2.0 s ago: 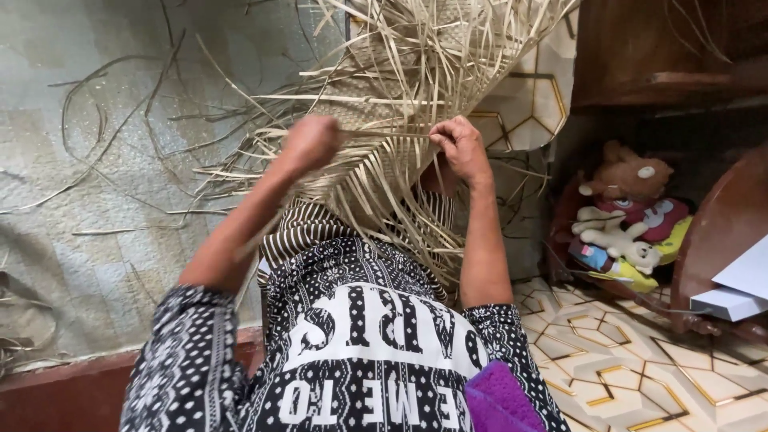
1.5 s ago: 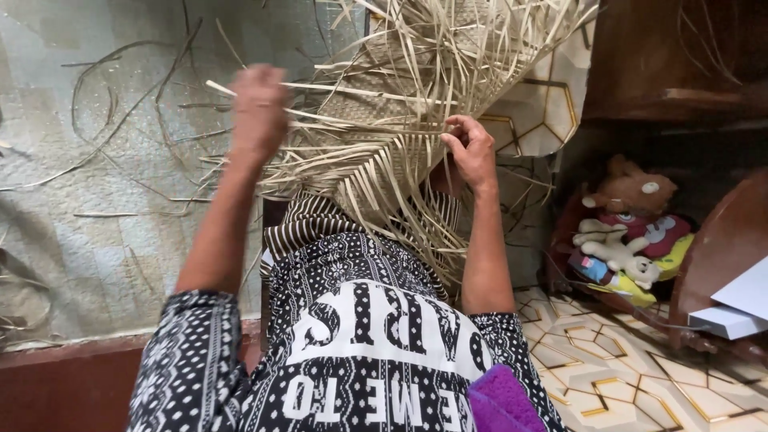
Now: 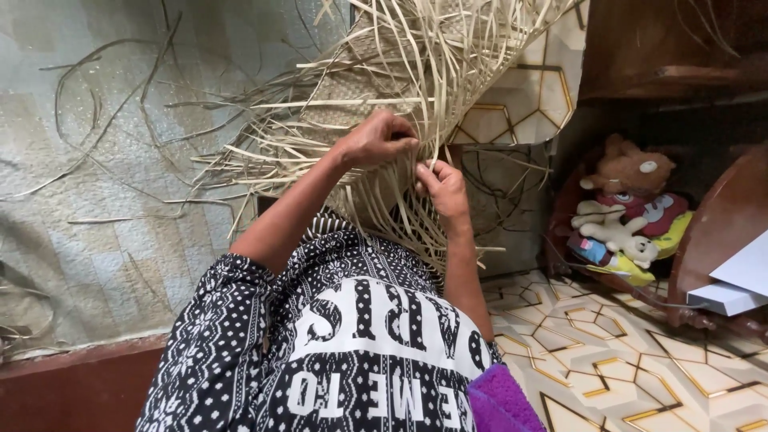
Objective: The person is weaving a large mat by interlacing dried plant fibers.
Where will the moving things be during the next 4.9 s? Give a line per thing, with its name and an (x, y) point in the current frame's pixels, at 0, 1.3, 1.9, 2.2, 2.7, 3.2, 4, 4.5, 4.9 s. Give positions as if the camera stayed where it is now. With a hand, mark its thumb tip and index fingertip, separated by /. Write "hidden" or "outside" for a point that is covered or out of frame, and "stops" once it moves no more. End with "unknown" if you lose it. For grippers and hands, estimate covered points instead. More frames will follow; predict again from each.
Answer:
right hand: (420, 166)/(420, 174) (469, 124)/(466, 120) (438, 148)/(444, 159) (424, 154)/(427, 181) (456, 109)/(461, 107) (424, 126)/(422, 127) (436, 138)/(439, 142) (441, 127)/(443, 129) (429, 131)/(435, 129)

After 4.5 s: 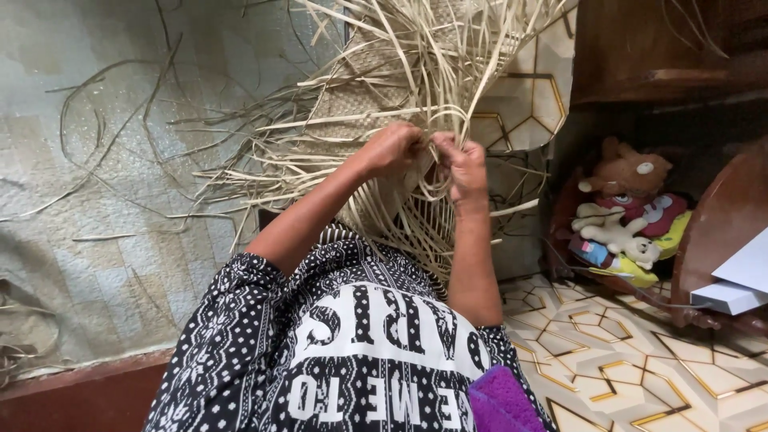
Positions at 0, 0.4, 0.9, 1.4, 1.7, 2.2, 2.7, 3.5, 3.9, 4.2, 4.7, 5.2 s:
left hand: (417, 154)/(412, 152) (415, 148)/(409, 151) (413, 147)/(411, 151) (426, 149)/(423, 151) (427, 141)/(424, 150) (431, 146)/(430, 146) (435, 148)/(431, 145) (437, 152)/(437, 151) (435, 153)/(436, 145) (430, 144)/(429, 142) (440, 141)/(441, 143) (436, 147)/(437, 144)
right hand: (435, 135)/(437, 137) (424, 138)/(430, 137) (421, 168)/(428, 169) (418, 137)/(429, 122) (422, 155)/(430, 153) (435, 151)/(435, 164) (432, 127)/(442, 124) (449, 151)/(453, 149) (442, 132)/(455, 117) (437, 151)/(442, 157) (448, 142)/(446, 145) (445, 150)/(446, 147)

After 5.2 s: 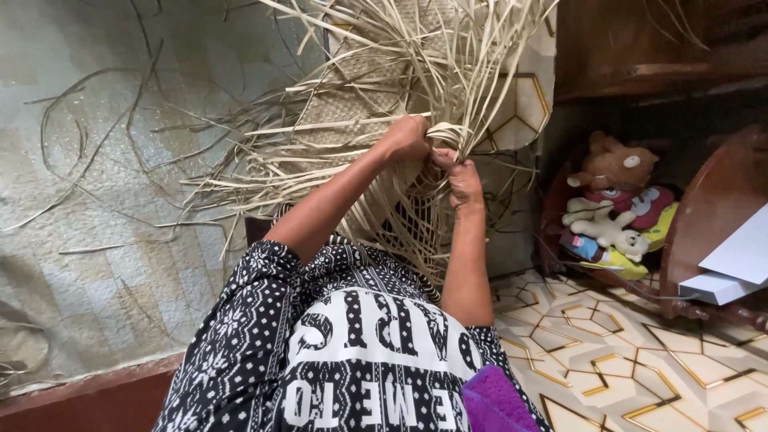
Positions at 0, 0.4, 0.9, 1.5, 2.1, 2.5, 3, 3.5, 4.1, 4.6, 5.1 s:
left hand: (425, 153)/(426, 151) (428, 151)/(430, 149) (427, 142)/(426, 143) (425, 134)/(424, 135) (374, 3)/(369, 12) outside/(313, 23) (395, 150)/(374, 153) (421, 154)/(404, 152) (391, 149)/(374, 149) (394, 152)/(377, 151) (396, 157)/(380, 155)
right hand: (433, 156)/(435, 153) (449, 122)/(457, 118) (428, 163)/(432, 158) (404, 200)/(424, 161) (438, 258)/(439, 256) (438, 293)/(449, 286) (400, 190)/(448, 164) (392, 218)/(394, 219) (417, 155)/(422, 138) (427, 145)/(428, 129) (421, 146)/(424, 140)

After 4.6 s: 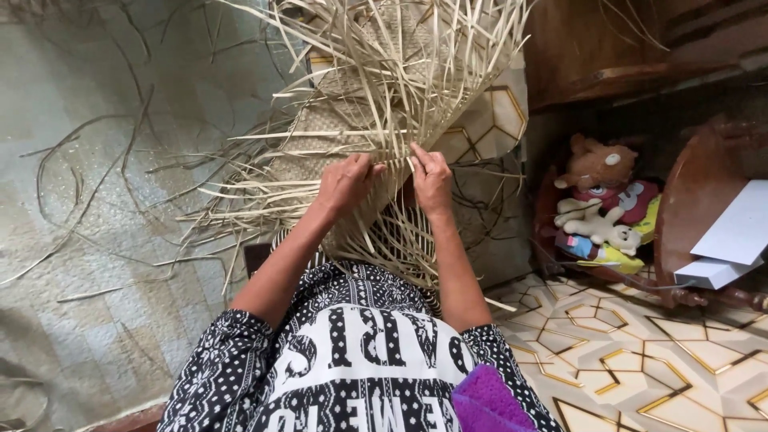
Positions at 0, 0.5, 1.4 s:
woven straw mat: (378, 120) (372, 122) (364, 128)
left hand: (381, 168)/(365, 169) (384, 173)/(368, 172) (361, 151)/(359, 171)
right hand: (412, 160)/(411, 144) (407, 160)/(409, 155) outside

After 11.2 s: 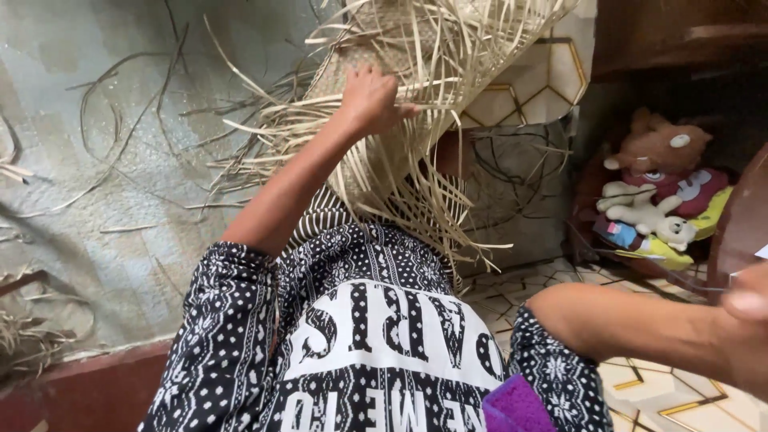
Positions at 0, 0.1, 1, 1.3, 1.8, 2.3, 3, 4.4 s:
woven straw mat: (406, 86) (406, 88) (413, 66) (416, 70) (413, 68) (406, 70) (407, 69) (400, 74)
left hand: (418, 113)/(383, 111) (414, 114)/(392, 124) (385, 131)/(395, 125) (395, 133)/(402, 134) (401, 135)/(400, 132) (399, 134)/(403, 127) (408, 126)/(405, 129) (414, 123)/(401, 129)

